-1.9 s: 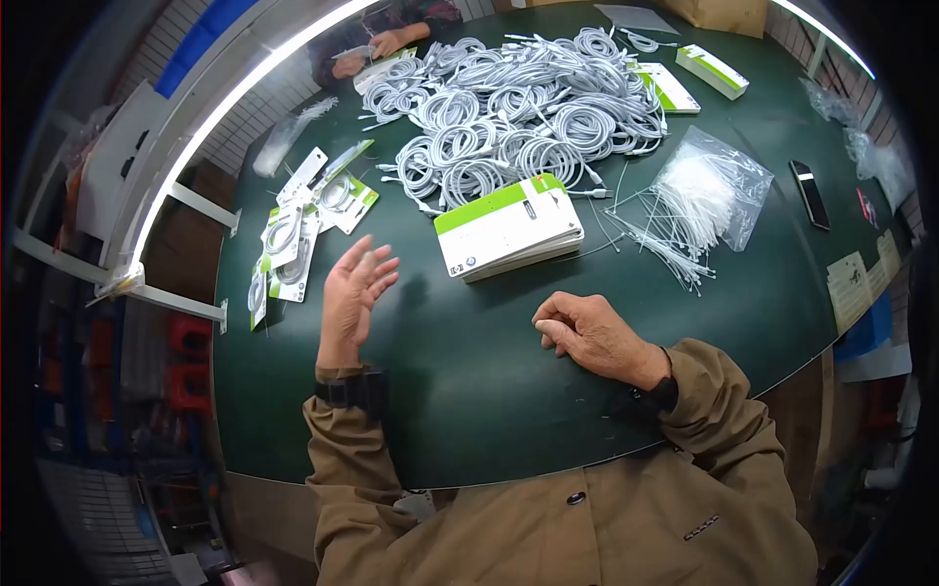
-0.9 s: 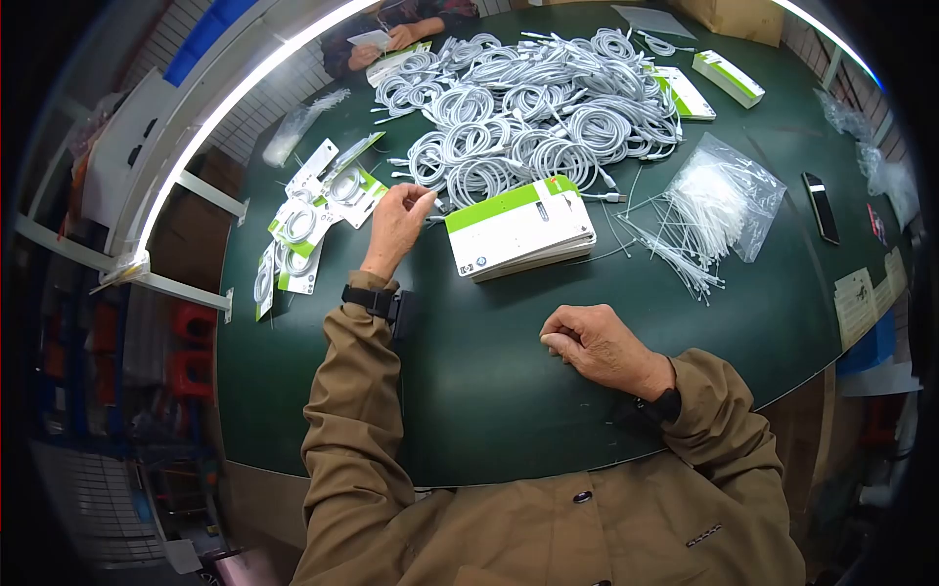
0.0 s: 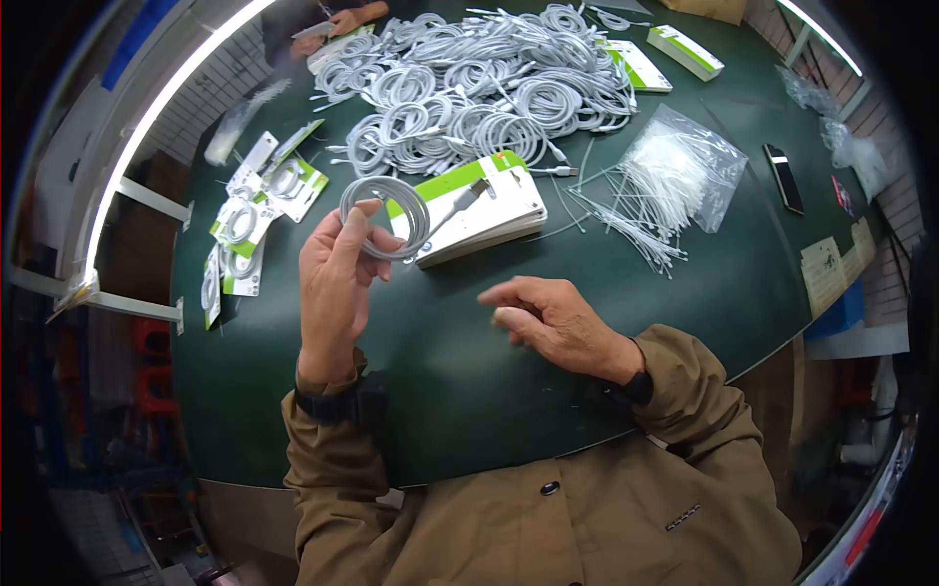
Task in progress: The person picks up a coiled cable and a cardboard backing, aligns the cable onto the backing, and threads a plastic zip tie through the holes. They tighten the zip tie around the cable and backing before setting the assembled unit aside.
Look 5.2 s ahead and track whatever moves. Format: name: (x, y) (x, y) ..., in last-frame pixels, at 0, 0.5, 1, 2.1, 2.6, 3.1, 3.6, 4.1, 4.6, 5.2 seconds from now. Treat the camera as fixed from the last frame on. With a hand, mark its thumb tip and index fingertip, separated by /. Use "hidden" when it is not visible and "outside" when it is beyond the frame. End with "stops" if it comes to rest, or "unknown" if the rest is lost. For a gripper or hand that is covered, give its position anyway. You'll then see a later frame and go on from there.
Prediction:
coiled white USB cable: (384, 218) (494, 283) (519, 258) (485, 318) (488, 338) (499, 341) (501, 300) (512, 281) (468, 288) (479, 301)
left hand: (355, 209)/(379, 201) (484, 278)/(482, 249) (525, 331)/(521, 296) (444, 285)/(476, 294) (483, 339)/(487, 302) (495, 336)/(494, 321) (480, 316)/(419, 247) (540, 343)/(555, 301) (502, 333)/(509, 312) (492, 343)/(510, 330)
right hand: (499, 312)/(490, 308) (537, 266)/(505, 268) (556, 260)/(518, 252) (507, 279)/(493, 307) (498, 336)/(516, 352) (510, 340)/(529, 355) (530, 291)/(538, 324) (543, 272)/(520, 246) (527, 333)/(501, 241) (511, 341)/(496, 314)

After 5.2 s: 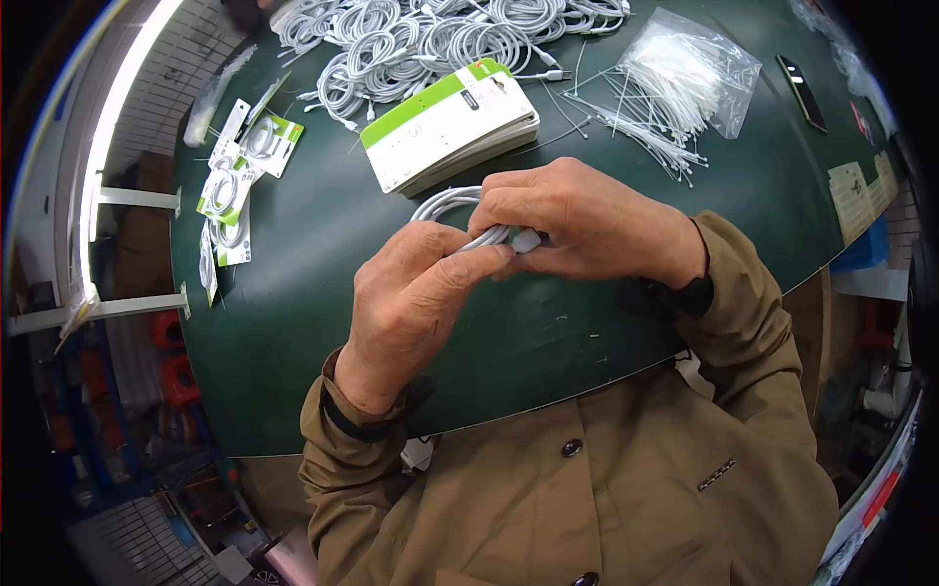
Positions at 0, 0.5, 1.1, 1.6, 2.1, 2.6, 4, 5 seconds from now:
coiled white USB cable: (461, 218) (493, 220) (543, 94) (557, 87) (585, 58) (477, 185) (480, 205) (464, 229)
green and white cardboard backing: (448, 125) (448, 125) (448, 125) (464, 112) (435, 87) (500, 225) (473, 221) (467, 237)
left hand: (483, 267)/(500, 249) (504, 278)/(520, 264) (467, 147)/(442, 79) (462, 172)/(438, 84) (379, 117)/(386, 94) (489, 248)/(481, 237) (475, 249)/(492, 230) (460, 233)/(461, 222)
right hand: (506, 264)/(482, 232) (537, 269)/(518, 236) (561, 147)/(551, 118) (567, 134)/(567, 107) (600, 107)/(610, 79) (500, 225)/(492, 205) (507, 248)/(497, 229) (487, 267)/(480, 251)

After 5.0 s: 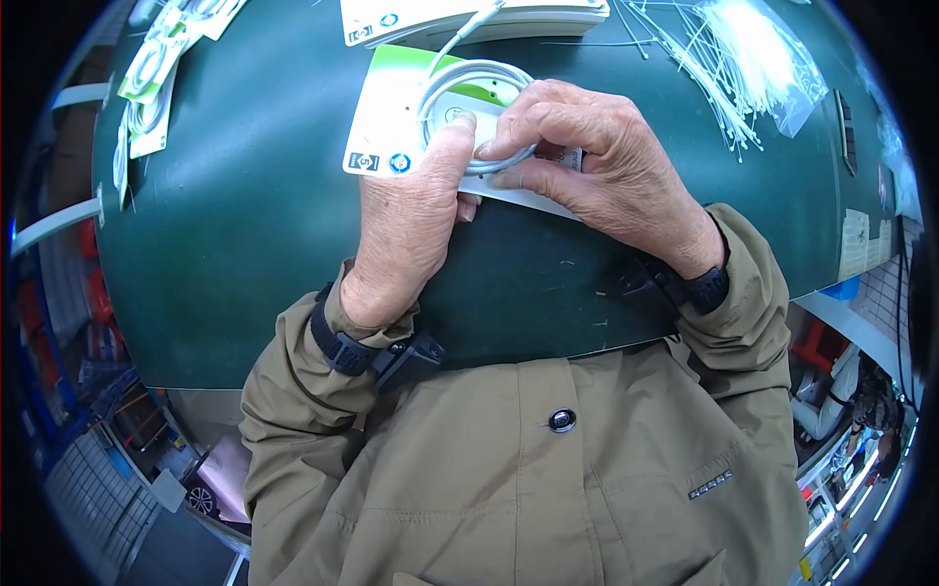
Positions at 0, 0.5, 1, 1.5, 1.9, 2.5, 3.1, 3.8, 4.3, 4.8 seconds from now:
coiled white USB cable: (475, 116) (485, 121) (462, 124) (398, 44) (420, 71) (644, 302) (669, 304) (662, 301) (664, 298) (674, 314)
green and white cardboard backing: (462, 129) (476, 129) (483, 133) (437, 51) (441, 67) (612, 263) (609, 268) (594, 266) (589, 263) (590, 276)
white plastic zip tie: (605, 44) (605, 44) (605, 44) (596, 61) (653, 54) (666, 79) (630, 71) (604, 61) (606, 57) (604, 84)
left hand: (467, 119)/(465, 106) (475, 129)/(469, 113) (439, 129)/(430, 100) (382, 46)/(360, 31) (405, 82)/(376, 46) (574, 277)/(625, 224) (565, 269)/(622, 224) (555, 268)/(606, 218) (546, 264)/(598, 214) (547, 272)/(601, 220)
right hand: (501, 178)/(497, 152) (517, 185)/(504, 158) (622, 113)/(644, 81) (622, 70)/(632, 64) (660, 47)/(657, 44) (671, 64)/(649, 33) (649, 86)/(638, 78) (631, 71)/(628, 80) (623, 66)/(627, 79) (610, 100)/(610, 85)

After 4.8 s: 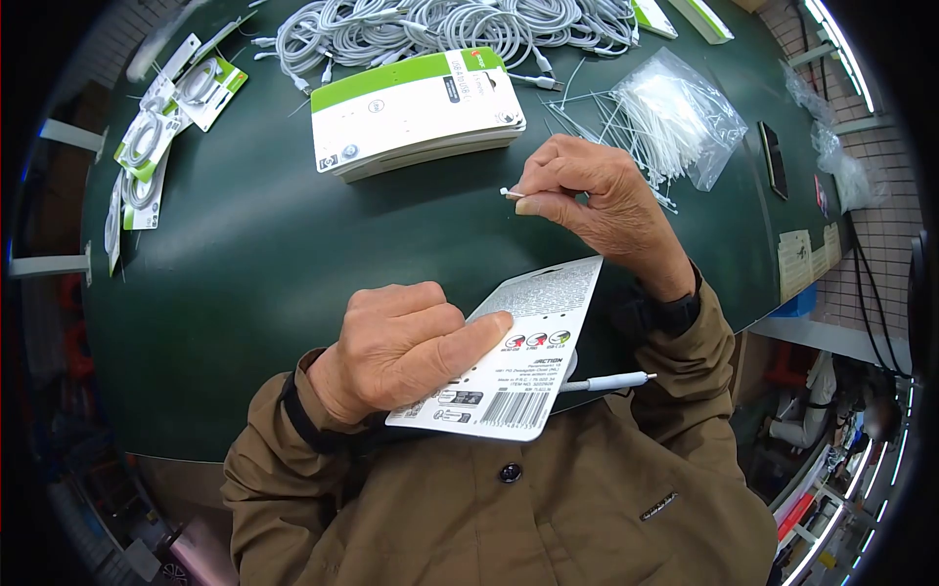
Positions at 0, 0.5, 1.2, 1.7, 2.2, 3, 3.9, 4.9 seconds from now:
coiled white USB cable: (575, 375) (609, 433) (618, 453) (618, 447) (620, 442) (411, 195) (426, 176) (443, 183)
green and white cardboard backing: (503, 356) (523, 391) (528, 411) (526, 405) (525, 421) (413, 187) (427, 172) (435, 173)
white plastic zip tie: (518, 195) (580, 227) (552, 291) (544, 285) (522, 330) (425, 299) (444, 305) (465, 318)
left hand: (475, 356)/(505, 315) (477, 384)/(517, 350) (474, 410)/(526, 380) (477, 400)/(517, 370) (496, 396)/(521, 365) (401, 213)/(377, 182) (409, 185)/(393, 159) (436, 192)/(412, 161)
right hand: (521, 211)/(520, 198) (549, 251)/(543, 229) (528, 323)/(533, 290) (522, 319)/(525, 287) (515, 358)/(512, 342) (559, 224)/(580, 202) (467, 295)/(447, 286) (464, 314)/(460, 292)

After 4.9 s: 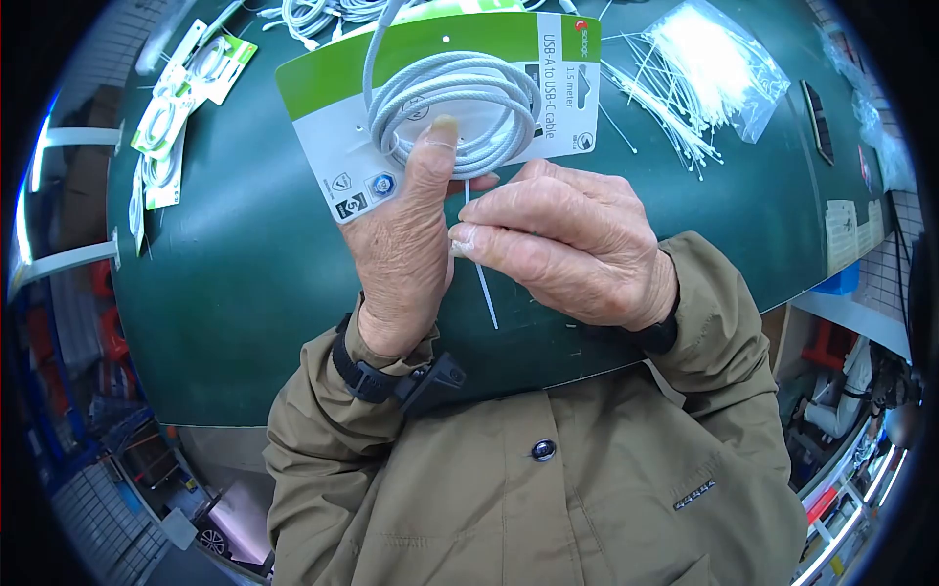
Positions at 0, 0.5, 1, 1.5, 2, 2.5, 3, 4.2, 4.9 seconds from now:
coiled white USB cable: (453, 116) (459, 119) (481, 125) (477, 122) (458, 124) (462, 127) (477, 126) (513, 172) (527, 190)
green and white cardboard backing: (443, 105) (450, 108) (469, 122) (469, 118) (445, 114) (448, 113) (458, 118) (514, 146) (528, 159)
white plastic zip tie: (478, 261) (483, 267) (508, 130) (478, 164) (481, 204) (483, 203) (485, 202) (510, 222) (523, 231)
left hand: (442, 123)/(419, 97) (446, 131)/(424, 100) (471, 142)/(444, 107) (461, 136)/(457, 115) (443, 134)/(433, 111) (445, 134)/(437, 114) (462, 142)/(454, 126) (493, 165)/(489, 140) (507, 182)/(502, 157)
right hand: (484, 260)/(476, 233) (489, 262)/(477, 237) (497, 159)/(510, 139) (516, 172)/(476, 138) (524, 214)/(485, 191) (511, 196)/(484, 182) (502, 191)/(485, 179) (628, 143)/(579, 115) (599, 223)/(577, 201)

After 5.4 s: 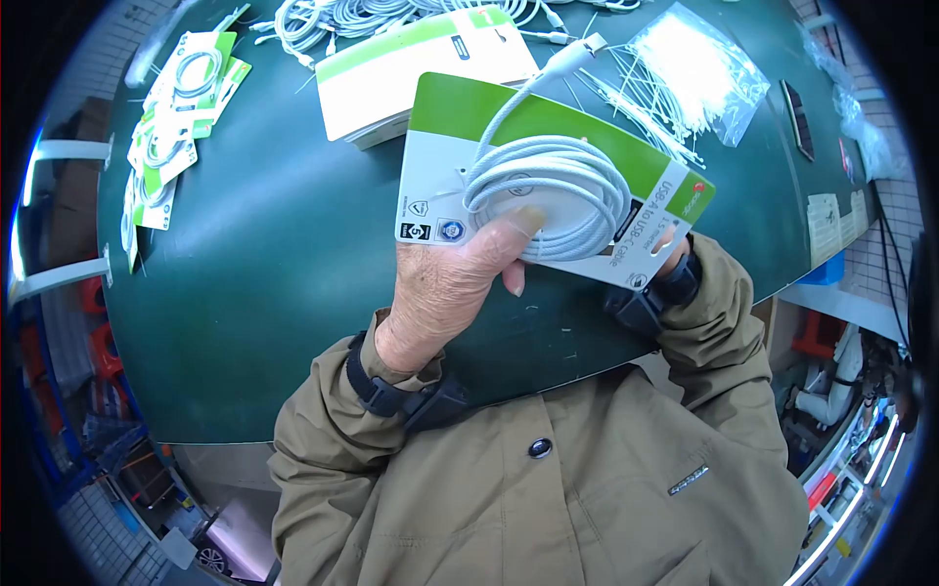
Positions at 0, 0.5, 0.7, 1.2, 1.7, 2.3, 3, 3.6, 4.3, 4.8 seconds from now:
coiled white USB cable: (546, 198) (543, 178) (541, 184) (528, 159) (538, 211) (472, 197) (475, 196) (506, 188) stops
green and white cardboard backing: (546, 182) (540, 170) (540, 178) (526, 173) (528, 180) (487, 170) (488, 178) (506, 177) stops
white plastic zip tie: (537, 246) (533, 226) (528, 220) (515, 205) hidden hidden hidden hidden (493, 139) (488, 138)
left hand: (532, 210)/(516, 175) (553, 232)/(528, 169) (548, 232)/(523, 178) (506, 178)/(515, 153) (528, 214)/(519, 178) (469, 202)/(463, 182) (433, 201)/(389, 103) (468, 196)/(500, 131) (453, 186)/(469, 165) (460, 184)/(472, 169)
right hand: (549, 242)/(527, 220) (545, 242)/(528, 219) (547, 247)/(529, 224) (532, 257)/(520, 233) (535, 140)/(536, 142) (614, 103)/(574, 86) (539, 166)/(525, 131) (530, 179)/(538, 152) (527, 169)/(545, 153) (533, 163)/(546, 147)

